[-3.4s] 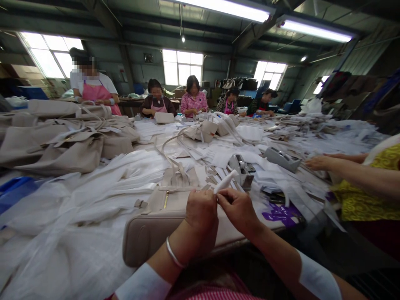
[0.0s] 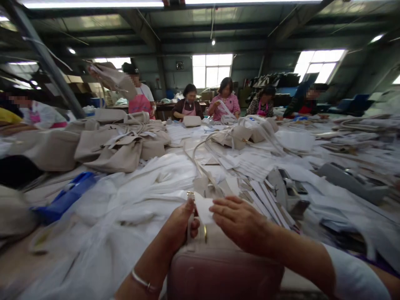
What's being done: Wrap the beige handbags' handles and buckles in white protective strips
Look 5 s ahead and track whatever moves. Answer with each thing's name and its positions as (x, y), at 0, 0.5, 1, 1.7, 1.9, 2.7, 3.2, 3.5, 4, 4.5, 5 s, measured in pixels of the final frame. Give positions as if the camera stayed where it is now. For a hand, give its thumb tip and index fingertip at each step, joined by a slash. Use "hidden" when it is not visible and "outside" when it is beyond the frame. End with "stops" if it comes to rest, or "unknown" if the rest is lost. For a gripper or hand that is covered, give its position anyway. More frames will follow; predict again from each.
beige handbag with straps: (222, 254) (223, 291) (220, 295) outside outside outside (221, 292) (222, 289) (225, 291) (231, 291) (240, 269)
white protective strip: (205, 208) (213, 234) (207, 225) (203, 230) (205, 232) (193, 229) (203, 219) (200, 222) (204, 219) (213, 220) (215, 217)
left hand: (196, 200)/(201, 211) (193, 215)/(199, 212) (200, 220)/(201, 208) (195, 206)/(195, 205) (195, 206)/(196, 206) (172, 213)/(187, 200) (202, 209)/(210, 208) (199, 208)/(205, 216) (210, 217)/(212, 227) (216, 227)/(216, 237) (220, 223)/(214, 232)
right hand: (220, 222)/(213, 220) (215, 223)/(212, 219) (202, 208)/(201, 206) (198, 219)/(195, 211) (197, 223)/(195, 216) (195, 223)/(193, 215) (199, 215)/(201, 220) (212, 218)/(209, 211) (212, 221)/(205, 227) (216, 225)/(220, 202) (288, 173)/(285, 173)

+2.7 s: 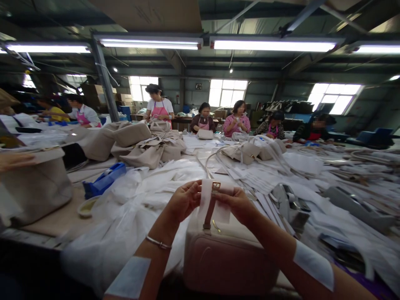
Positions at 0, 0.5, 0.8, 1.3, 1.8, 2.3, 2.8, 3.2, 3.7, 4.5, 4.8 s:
beige handbag with straps: (228, 246) (228, 247) (229, 243) (231, 242) (235, 244) (242, 239) (245, 236) (241, 240) (235, 247) (231, 250) (231, 254)
white protective strip: (212, 201) (218, 200) (215, 201) (219, 198) (225, 199) (226, 202) (226, 201) (225, 200) (229, 206) stops
left hand: (202, 185)/(208, 184) (219, 190)/(222, 194) (217, 189)/(219, 200) (224, 197)/(223, 206) (227, 203)/(226, 213) (230, 205)/(224, 213) (230, 203)/(225, 209) (228, 203)/(226, 207) (228, 211)/(225, 212) (224, 216)/(229, 205) (226, 214)/(224, 215)
right hand: (214, 196)/(212, 194) (215, 197)/(215, 202) (225, 199)/(222, 195) (225, 199)/(220, 202) (228, 201)/(231, 188) (286, 180)/(284, 181) (308, 200)/(304, 201) (301, 215)/(301, 220) unknown

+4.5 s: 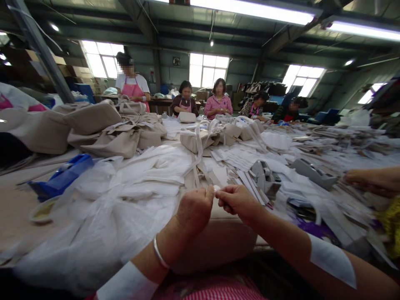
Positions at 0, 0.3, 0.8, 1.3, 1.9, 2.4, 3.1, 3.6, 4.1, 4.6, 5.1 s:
beige handbag with straps: (216, 229) (215, 232) (213, 231) (214, 229) (215, 227) (213, 230) (222, 216) (226, 214) (221, 221) (210, 233) (209, 237)
white protective strip: (216, 191) (214, 190) (211, 189) (208, 186) (211, 193) (212, 189) (205, 185) (203, 183) (205, 183) (212, 184) (211, 186)
left hand: (208, 198)/(212, 187) (209, 195)/(208, 196) (212, 190)/(215, 198) (208, 185)/(211, 177) (205, 200)/(206, 213) (203, 205)/(206, 213) (206, 194)/(205, 208) (207, 192)/(203, 203) (202, 194)/(199, 205) (197, 201)/(198, 206) (195, 201)/(198, 194)
right hand: (216, 192)/(219, 201) (216, 194)/(216, 190) (212, 187)/(214, 185) (215, 183)/(215, 192) (215, 185)/(218, 190) (201, 195)/(204, 202) (268, 163)/(266, 166) (279, 174)/(279, 175) (268, 185)/(270, 193) (201, 192)/(206, 205) (199, 196)/(204, 209)

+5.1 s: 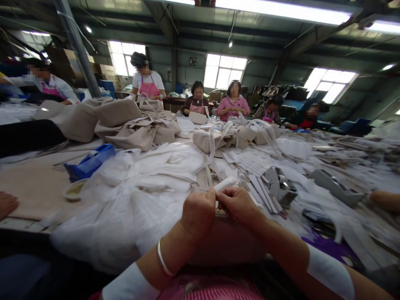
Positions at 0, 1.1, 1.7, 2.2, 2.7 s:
beige handbag with straps: (222, 233) (228, 224) (228, 216) (222, 205) (233, 195)
white protective strip: (224, 185) (216, 184) (197, 196) stops
left hand: (210, 197)/(212, 191) (215, 187)/(215, 204) (199, 184)/(196, 191) (217, 162)/(216, 165) (233, 162)/(233, 166)
right hand: (215, 192)/(218, 206) (214, 195)/(219, 206) (237, 172)/(236, 175) (216, 160)/(217, 163) (235, 167)/(231, 170)

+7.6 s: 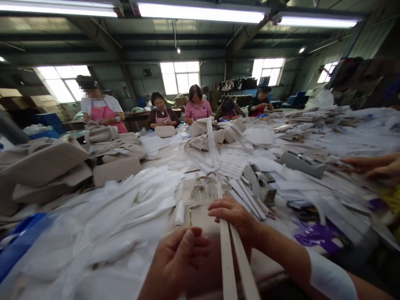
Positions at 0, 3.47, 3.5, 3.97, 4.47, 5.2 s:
beige handbag with straps: (209, 229) outside outside outside (214, 297) (185, 274)
right hand: (218, 223)/(209, 217) outside outside unknown

